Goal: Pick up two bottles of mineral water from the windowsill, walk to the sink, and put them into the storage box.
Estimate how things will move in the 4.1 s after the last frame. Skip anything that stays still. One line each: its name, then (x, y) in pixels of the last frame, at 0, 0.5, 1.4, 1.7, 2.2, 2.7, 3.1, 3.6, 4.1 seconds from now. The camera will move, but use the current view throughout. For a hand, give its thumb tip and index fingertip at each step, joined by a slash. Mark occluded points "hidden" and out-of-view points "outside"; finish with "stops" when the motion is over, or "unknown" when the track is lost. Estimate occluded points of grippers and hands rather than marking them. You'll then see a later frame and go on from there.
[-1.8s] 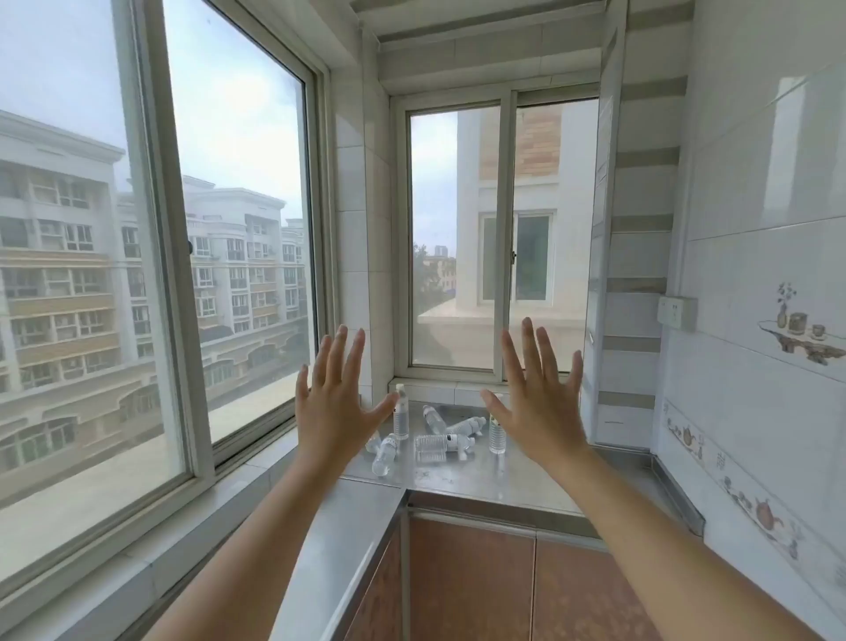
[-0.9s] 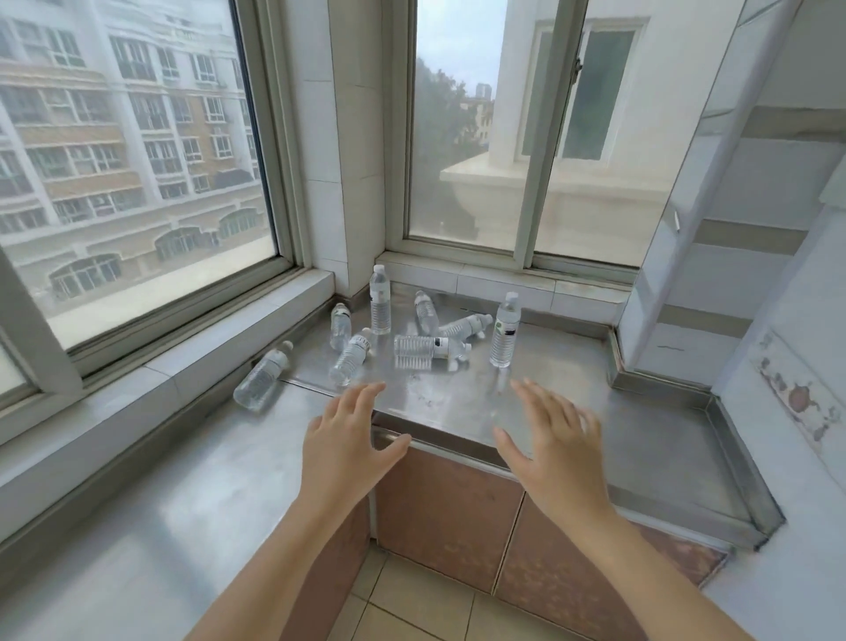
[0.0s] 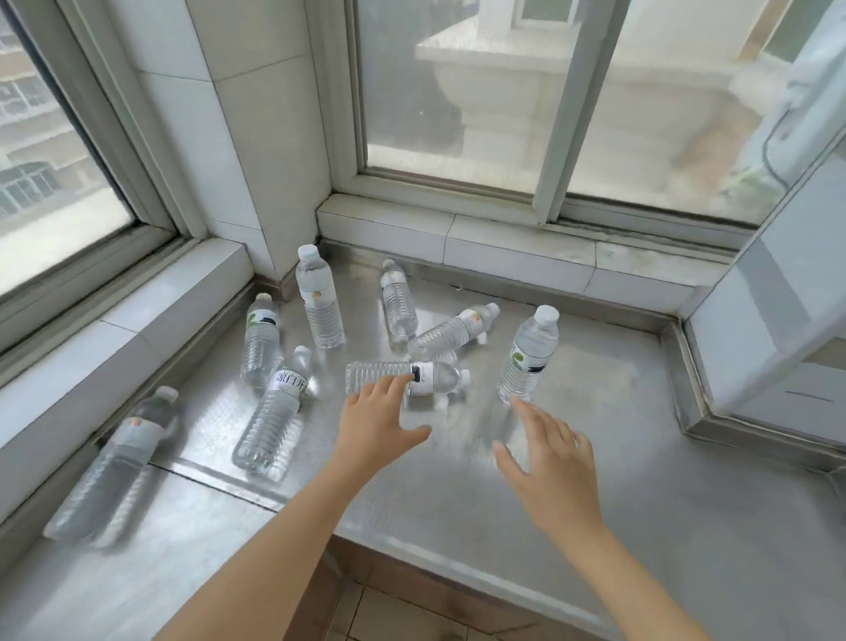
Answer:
clear water bottle with white cap: (411, 378) (413, 379) (443, 340) (461, 344) (517, 385) (716, 636) hidden hidden hidden
clear water bottle with white cap: (527, 357) (527, 357) (531, 356) (559, 358) (644, 466) outside hidden hidden hidden
left hand: (429, 423)/(409, 373) (400, 397)/(414, 358) (467, 356)/(431, 323) (490, 359)/(451, 324) (537, 428)/(519, 348) outside/(745, 580) unknown
right hand: (501, 444)/(514, 407) (505, 394)/(514, 365) (513, 375)/(537, 341) (537, 381)/(574, 336) (596, 480)/(661, 436) outside unknown

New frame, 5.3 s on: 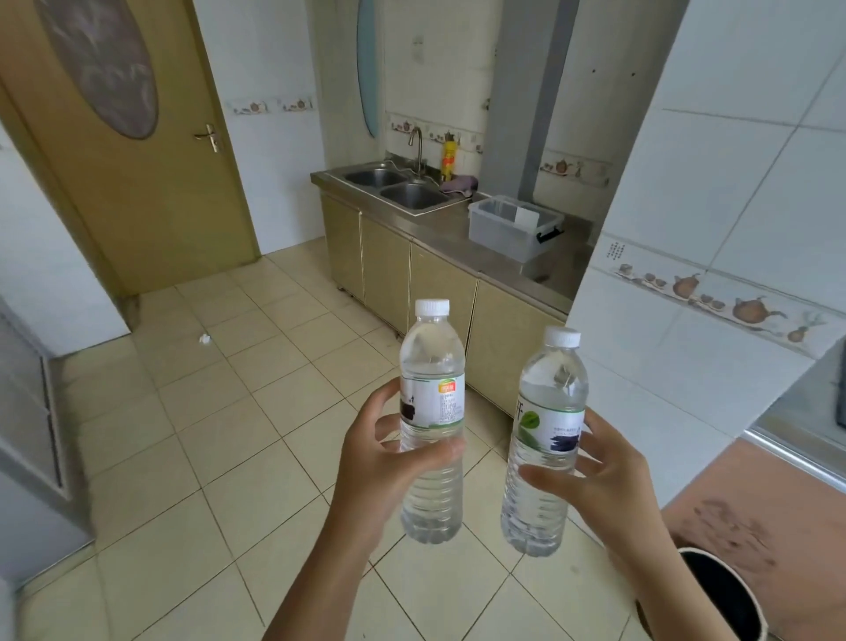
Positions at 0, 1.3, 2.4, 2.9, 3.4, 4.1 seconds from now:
clear water bottle with white cap: (432, 423) (488, 172) (540, 191) (538, 202) (535, 210) (534, 184)
clear water bottle with white cap: (546, 443) (515, 175) (553, 187) (551, 201) (550, 197) (547, 187)
left hand: (461, 451)/(415, 380) (495, 181)/(486, 166) (541, 206)/(542, 189) (540, 218)/(540, 199) (537, 223)/(537, 208) (545, 202)/(555, 204)
right hand: (524, 479)/(546, 414) (506, 199)/(520, 183) (541, 207)/(563, 201) (541, 221)/(563, 215) (540, 217)/(563, 209) (554, 213)/(568, 209)

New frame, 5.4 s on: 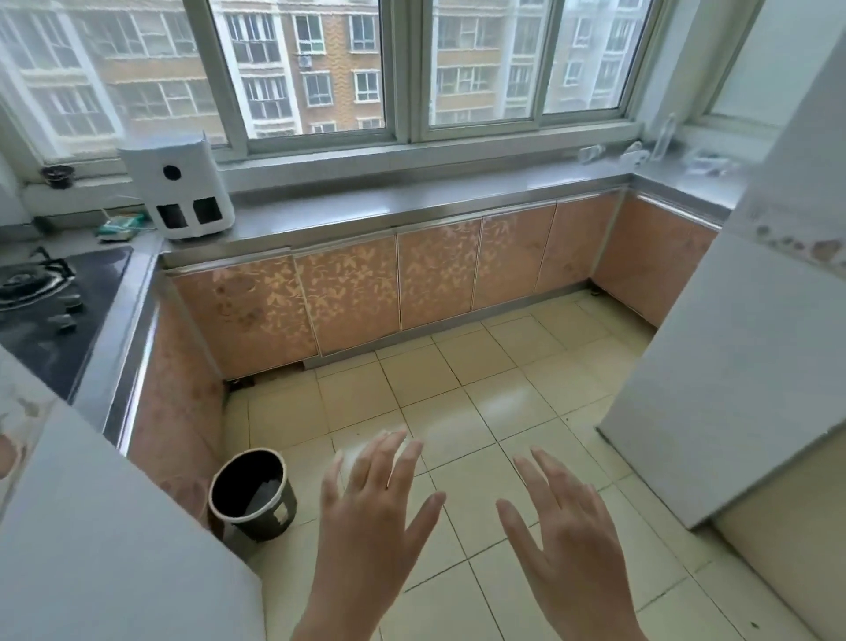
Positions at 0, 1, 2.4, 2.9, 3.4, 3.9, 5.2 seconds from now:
clear water bottle with white cap: (633, 157) (633, 157) (633, 157) (633, 157) (633, 157) (638, 158) (628, 120)
clear water bottle with white cap: (664, 137) (664, 137) (664, 137) (664, 137) (664, 137) (664, 137) (656, 113)
left hand: (436, 496)/(416, 451) (536, 233)/(525, 229) (606, 142)/(602, 140) (635, 133)/(633, 133) (638, 157)/(638, 150) (643, 155)/(635, 154) (638, 118)/(625, 111)
right hand: (508, 497)/(511, 465) (571, 230)/(574, 233) (627, 136)/(629, 144) (647, 125)/(654, 126) (660, 126)/(663, 129) (662, 142)/(670, 138) (652, 115)/(655, 117)

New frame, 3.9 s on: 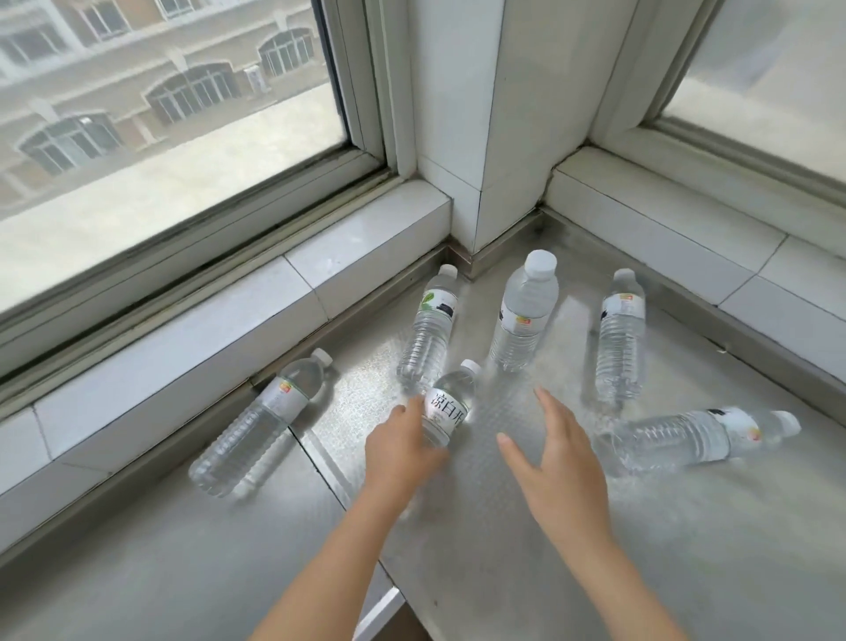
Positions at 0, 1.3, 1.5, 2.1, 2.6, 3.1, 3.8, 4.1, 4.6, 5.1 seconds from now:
clear water bottle with white cap: (439, 419) (254, 516) outside hidden hidden hidden hidden hidden hidden hidden
clear water bottle with white cap: (525, 313) (425, 421) (293, 581) hidden hidden hidden hidden hidden hidden hidden
left hand: (450, 441)/(424, 403) (303, 547)/(215, 475) outside unknown
right hand: (502, 437)/(537, 385) (399, 465)/(431, 402) outside/(312, 519) unknown

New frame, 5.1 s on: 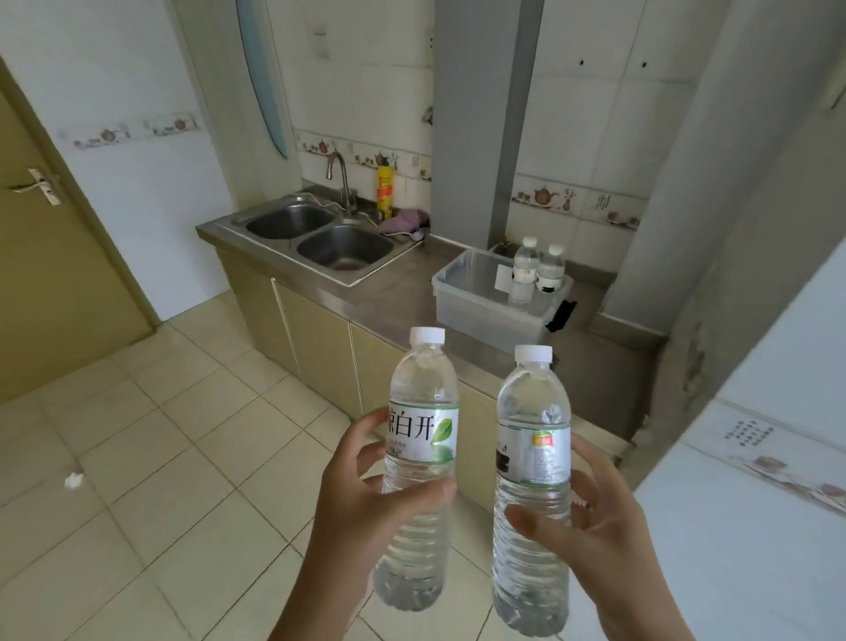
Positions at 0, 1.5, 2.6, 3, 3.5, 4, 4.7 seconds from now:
clear water bottle with white cap: (419, 467) (517, 247) (516, 278) (512, 274) (514, 239) hidden hidden
clear water bottle with white cap: (533, 489) (548, 263) (541, 290) (540, 285) (540, 285) (540, 285) hidden
left hand: (451, 499)/(398, 409) (523, 271)/(513, 244) (520, 299)/(514, 276) (514, 294)/(513, 270) (528, 271)/(542, 270) (559, 429)/(590, 427) outside
right hand: (508, 530)/(544, 437) (525, 275)/(558, 256) (517, 302)/(553, 282) (524, 291)/(558, 281) (546, 295)/(565, 300) (559, 465)/(599, 493) outside

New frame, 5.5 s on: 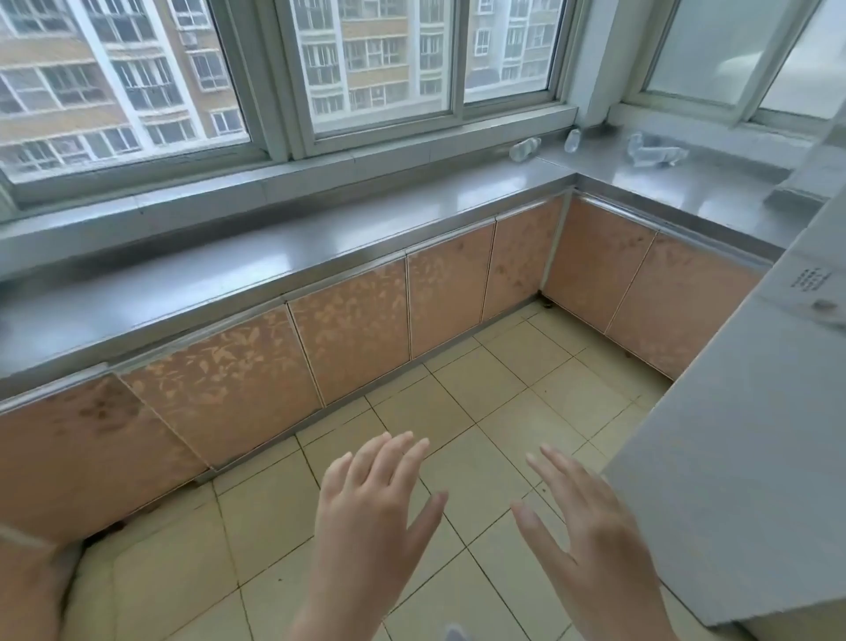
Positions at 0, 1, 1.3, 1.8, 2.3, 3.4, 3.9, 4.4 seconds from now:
clear water bottle with white cap: (525, 149) (525, 149) (525, 149) (525, 149) (525, 149) (539, 139) (548, 125) (543, 99)
clear water bottle with white cap: (572, 140) (572, 140) (572, 140) (572, 140) (572, 140) (574, 138) (575, 132) (566, 96)
left hand: (438, 498)/(423, 456) (529, 192)/(524, 190) (555, 174)/(549, 175) (585, 141)/(578, 143) (568, 119)/(561, 122) (546, 141)/(536, 134) (554, 127)/(541, 118) (555, 94)/(529, 94)
right hand: (525, 504)/(523, 460) (569, 189)/(577, 190) (591, 167)/(596, 168) (615, 126)/(617, 125) (598, 105)/(597, 111) (571, 136)/(578, 138) (573, 130)/(579, 128) (567, 100)/(568, 86)

